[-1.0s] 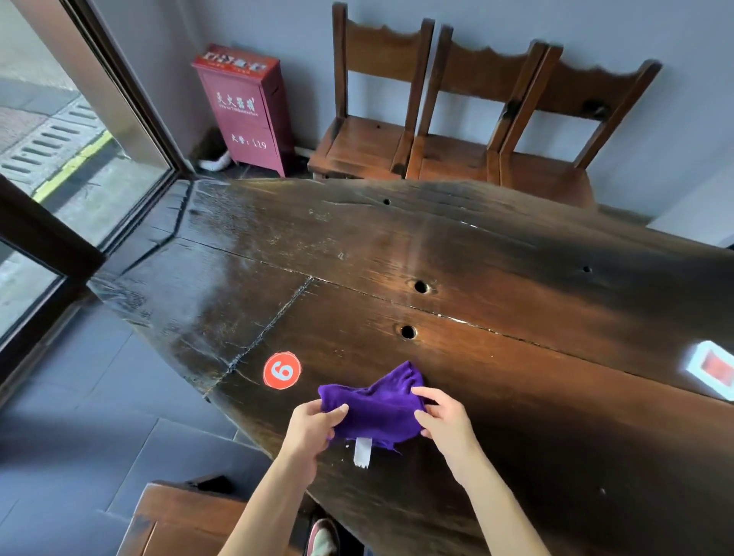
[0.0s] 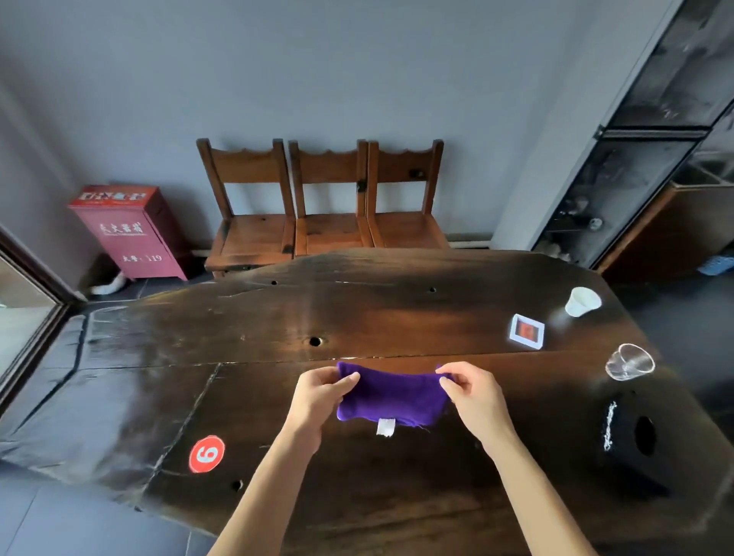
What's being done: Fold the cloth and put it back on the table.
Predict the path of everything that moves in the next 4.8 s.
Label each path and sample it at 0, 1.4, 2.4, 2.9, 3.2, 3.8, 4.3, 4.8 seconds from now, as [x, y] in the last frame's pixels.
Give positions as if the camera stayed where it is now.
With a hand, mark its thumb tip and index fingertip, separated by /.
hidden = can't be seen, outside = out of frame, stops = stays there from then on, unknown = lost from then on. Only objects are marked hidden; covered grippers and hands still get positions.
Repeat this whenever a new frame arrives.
purple cloth: [392, 397] [500, 267] stops
left hand: [353, 381]/[357, 384] [482, 261]/[485, 258] [493, 242]/[490, 238] [541, 252]/[530, 233] [557, 286]/[542, 262] [579, 363]/[561, 336] [600, 384]/[579, 360] [546, 371]/[528, 359]
right hand: [439, 381]/[435, 372] [522, 261]/[520, 258] [545, 237]/[546, 236] [574, 255]/[578, 233] [583, 286]/[585, 262] [612, 367]/[622, 336] [664, 369]/[660, 337] [580, 344]/[576, 315]

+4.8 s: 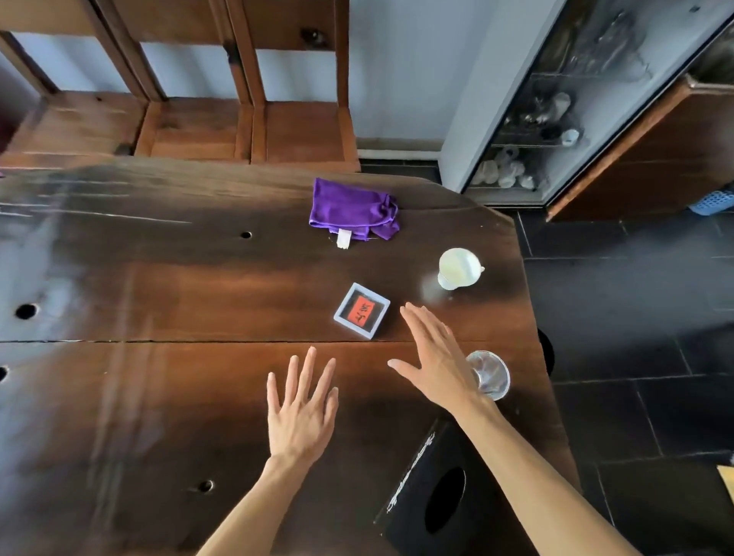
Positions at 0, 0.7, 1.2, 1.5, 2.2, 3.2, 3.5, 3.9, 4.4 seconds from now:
small white square box with red label: [361, 311] [359, 308] [364, 286] stops
black tissue box: [442, 498] [442, 498] [442, 498] [442, 498] [442, 498] [442, 498] [442, 498] [427, 485] [429, 480]
left hand: [335, 391]/[328, 362] [330, 407]/[326, 376] [328, 401]/[324, 380] [326, 402]/[326, 378] [316, 385]/[319, 364] outside/[394, 521] outside/[399, 521] [442, 529]/[384, 505] [428, 524]/[380, 474]
right hand: [389, 358]/[404, 306] [355, 328]/[374, 288] [340, 294]/[383, 295] [343, 284]/[388, 286] [389, 348]/[418, 323] [512, 529]/[504, 469] [494, 499]/[485, 449] [461, 484]/[450, 438] [471, 489]/[465, 441]

